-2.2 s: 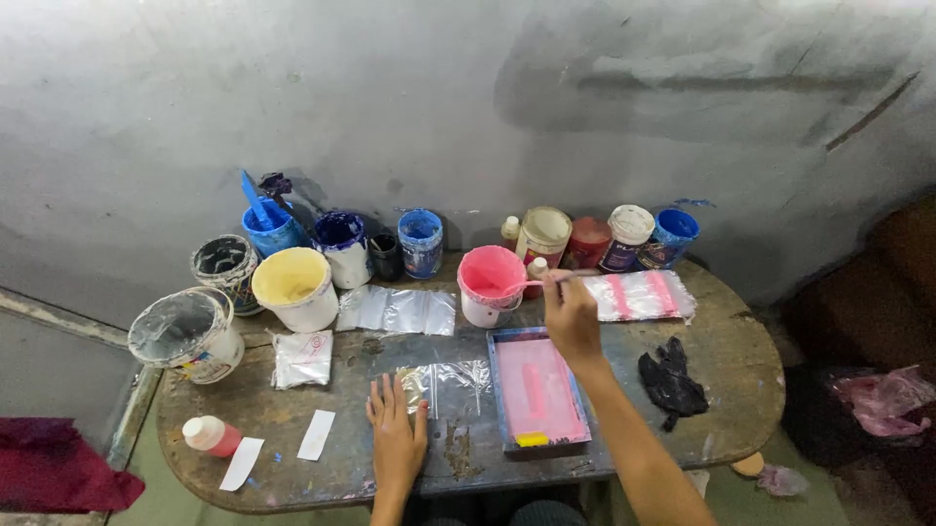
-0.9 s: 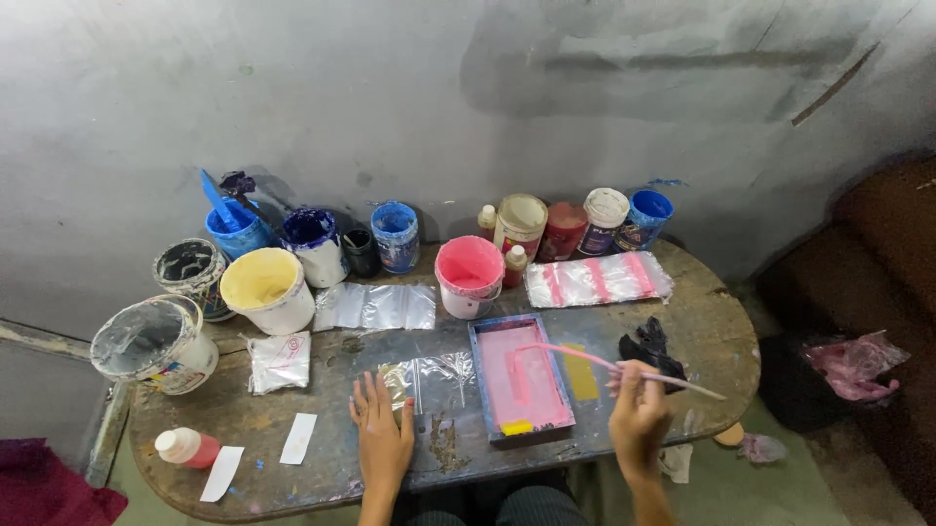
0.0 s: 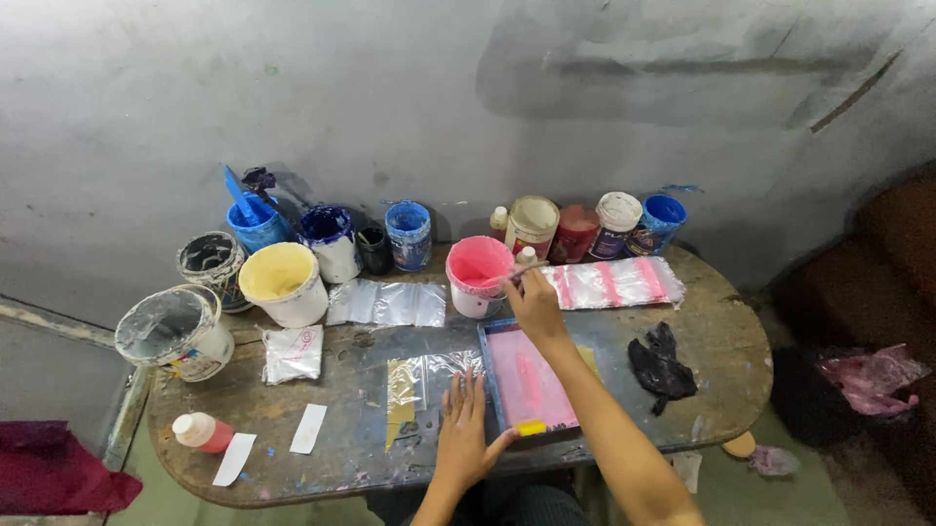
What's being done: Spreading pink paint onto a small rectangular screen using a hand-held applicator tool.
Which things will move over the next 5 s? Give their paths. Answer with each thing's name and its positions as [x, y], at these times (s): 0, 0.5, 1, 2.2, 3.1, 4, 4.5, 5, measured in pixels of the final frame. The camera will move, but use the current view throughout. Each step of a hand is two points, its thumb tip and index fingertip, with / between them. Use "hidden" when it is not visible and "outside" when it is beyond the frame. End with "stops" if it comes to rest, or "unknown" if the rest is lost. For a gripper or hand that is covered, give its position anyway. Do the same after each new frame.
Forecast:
small yellow squeegee: [529, 427] [529, 427] [529, 427] [537, 348] [520, 375] [523, 369] [524, 348] [527, 353]
left hand: [517, 430]/[479, 376] [490, 413]/[469, 372] [484, 412]/[475, 380] [531, 443]/[489, 370] [526, 430]/[489, 371] stops
right hand: [501, 281]/[512, 284] [575, 386]/[587, 379] [571, 404]/[575, 403] [540, 351]/[538, 343] [527, 383]/[520, 371] [534, 376]/[524, 368] [527, 351]/[524, 348] [533, 354]/[529, 350]

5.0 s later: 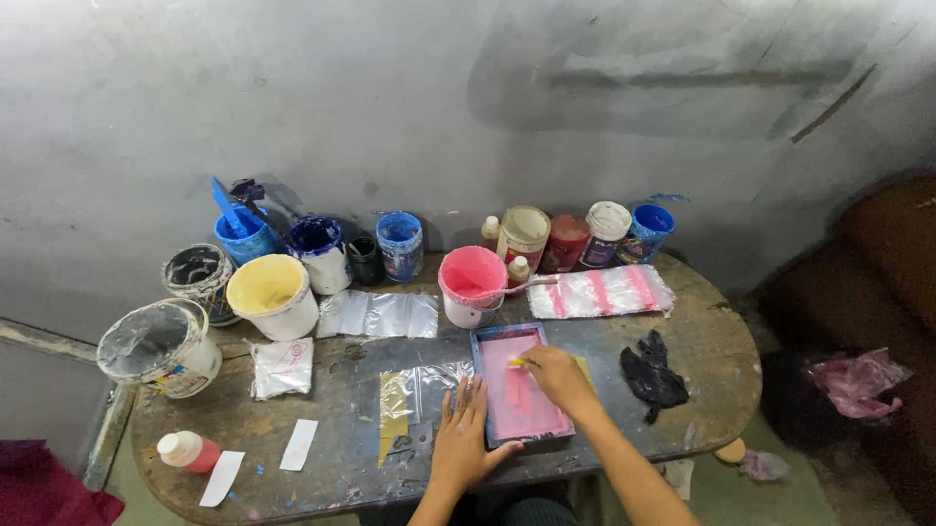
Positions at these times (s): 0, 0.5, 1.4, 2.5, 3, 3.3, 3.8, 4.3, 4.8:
small yellow squeegee: [519, 362] [507, 351] [526, 421] [522, 416] [502, 343] [510, 383] [526, 347] [537, 399] [522, 422]
right hand: [525, 363]/[521, 359] [514, 355]/[502, 355] [537, 425]/[526, 419] [533, 427]/[523, 419] [510, 347]/[499, 343] [523, 391]/[508, 384] [527, 355]/[519, 353] [551, 419]/[535, 400] [524, 425]/[518, 425]

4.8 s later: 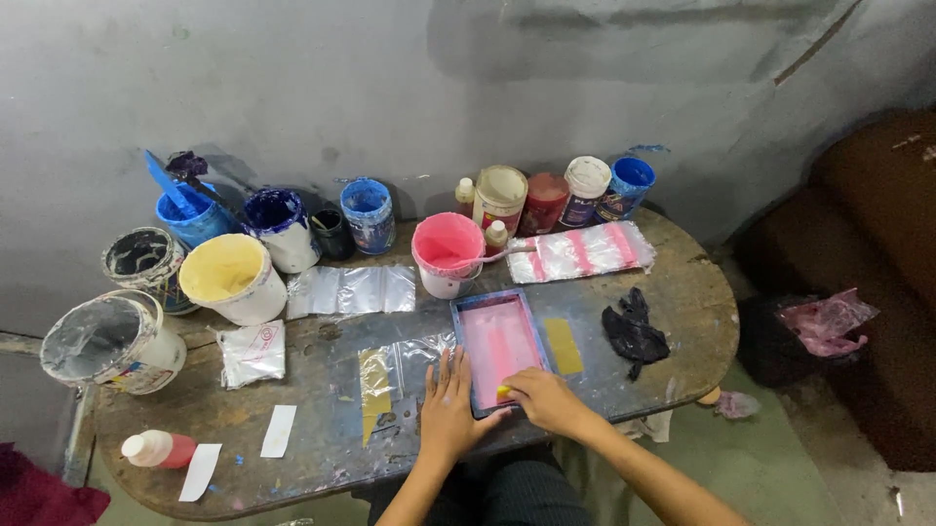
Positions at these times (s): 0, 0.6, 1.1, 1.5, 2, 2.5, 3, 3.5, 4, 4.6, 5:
small yellow squeegee: [506, 390] [493, 315] [506, 391] [500, 310] [515, 356] [526, 347] [497, 315] [518, 384] [483, 314] [504, 363] [477, 314]
right hand: [509, 393]/[503, 393] [502, 320]/[488, 319] [514, 394]/[506, 389] [509, 312]/[496, 308] [536, 361]/[516, 354] [535, 350]/[520, 354] [498, 324]/[490, 314] [526, 390]/[514, 387] [493, 321]/[479, 312] [512, 366]/[499, 368] [491, 316]/[473, 312]

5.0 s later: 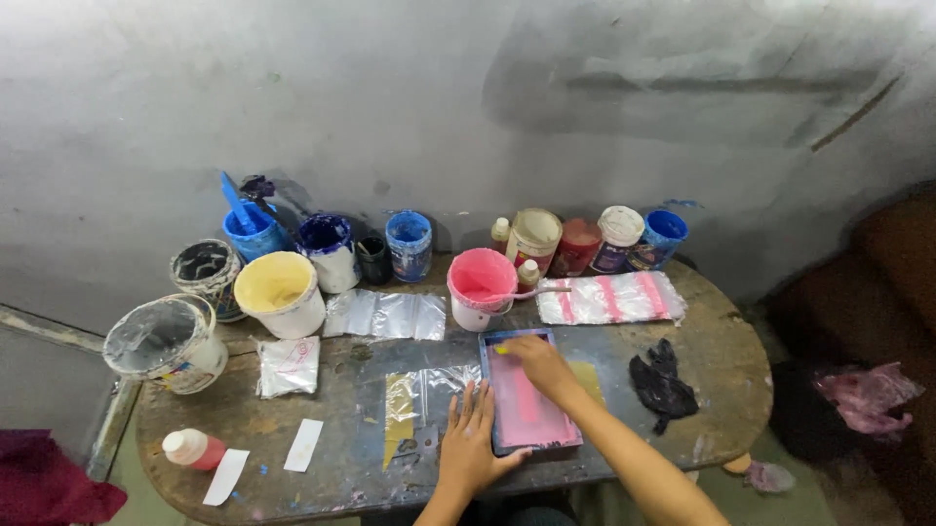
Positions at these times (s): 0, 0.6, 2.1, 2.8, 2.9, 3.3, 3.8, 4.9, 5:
small yellow squeegee: [503, 349] [525, 385] [538, 385] [523, 423] [518, 422] [525, 390] [530, 415] [535, 421] [534, 384]
right hand: [517, 352]/[499, 347] [531, 391]/[521, 391] [555, 391]/[537, 384] [523, 428]/[521, 429] [520, 426]/[530, 431] [525, 395]/[527, 402] [546, 420]/[528, 417] [533, 428]/[526, 431] [546, 391]/[529, 389]

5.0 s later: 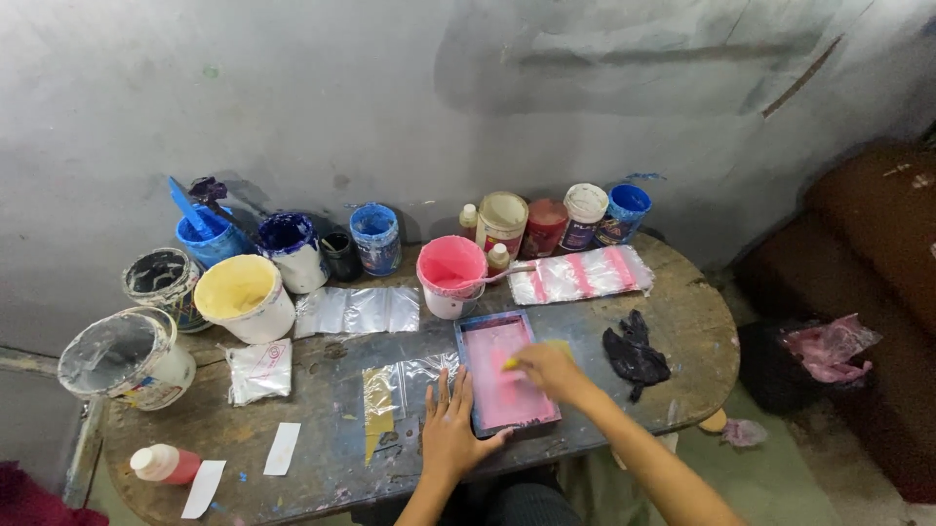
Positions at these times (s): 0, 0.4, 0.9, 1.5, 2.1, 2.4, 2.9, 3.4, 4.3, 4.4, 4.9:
small yellow squeegee: [512, 364] [510, 340] [531, 413] [497, 360] [500, 385] [502, 380] [490, 395] [490, 331] [497, 325] [499, 330] [517, 407]
right hand: [524, 370]/[507, 370] [521, 344]/[510, 339] [538, 416]/[532, 413] [497, 363]/[491, 362] [497, 397]/[496, 389] [505, 384]/[499, 391] [498, 399]/[489, 399] [507, 337]/[485, 333] [507, 329]/[493, 328] [502, 335]/[494, 333] [520, 414]/[512, 409]

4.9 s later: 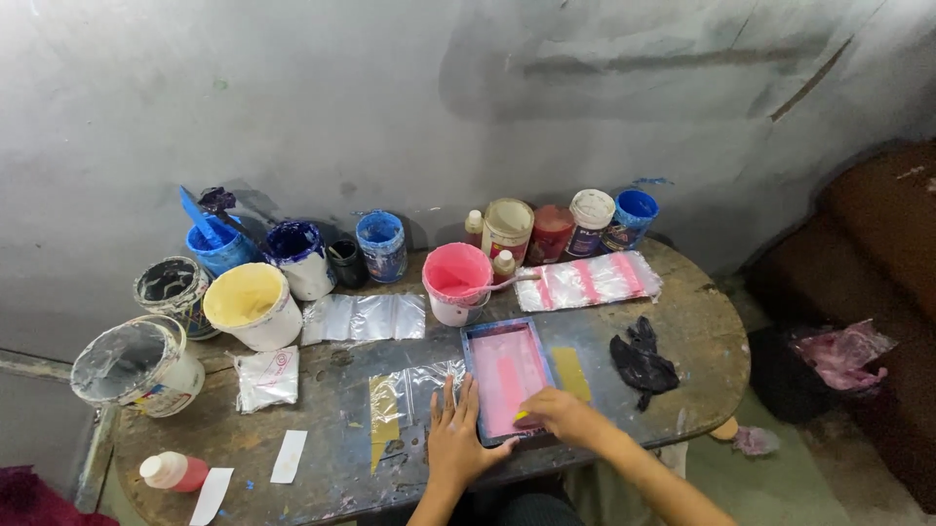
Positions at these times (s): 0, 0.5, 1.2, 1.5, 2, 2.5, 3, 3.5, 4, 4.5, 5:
small yellow squeegee: [524, 415] [515, 343] [528, 423] [507, 412] [505, 366] [517, 405] [507, 382] [522, 428] [528, 427] [529, 425] [538, 422]
left hand: [514, 441]/[474, 379] [514, 442]/[472, 382] [513, 443]/[473, 382] [513, 441]/[474, 381] [514, 443]/[473, 382] [514, 443]/[472, 382] [514, 443]/[473, 381] [513, 442]/[472, 383] [505, 440]/[462, 380] [437, 413]/[421, 386] [438, 416]/[422, 390]
right hand: [526, 422]/[518, 417] [526, 350]/[515, 340] [534, 425]/[528, 426] [506, 415]/[510, 416] [502, 370]/[498, 373] [524, 409]/[518, 407] [521, 385]/[504, 380] [529, 432]/[520, 429] [534, 428]/[530, 407] [551, 405]/[556, 401] [557, 403]/[559, 399]

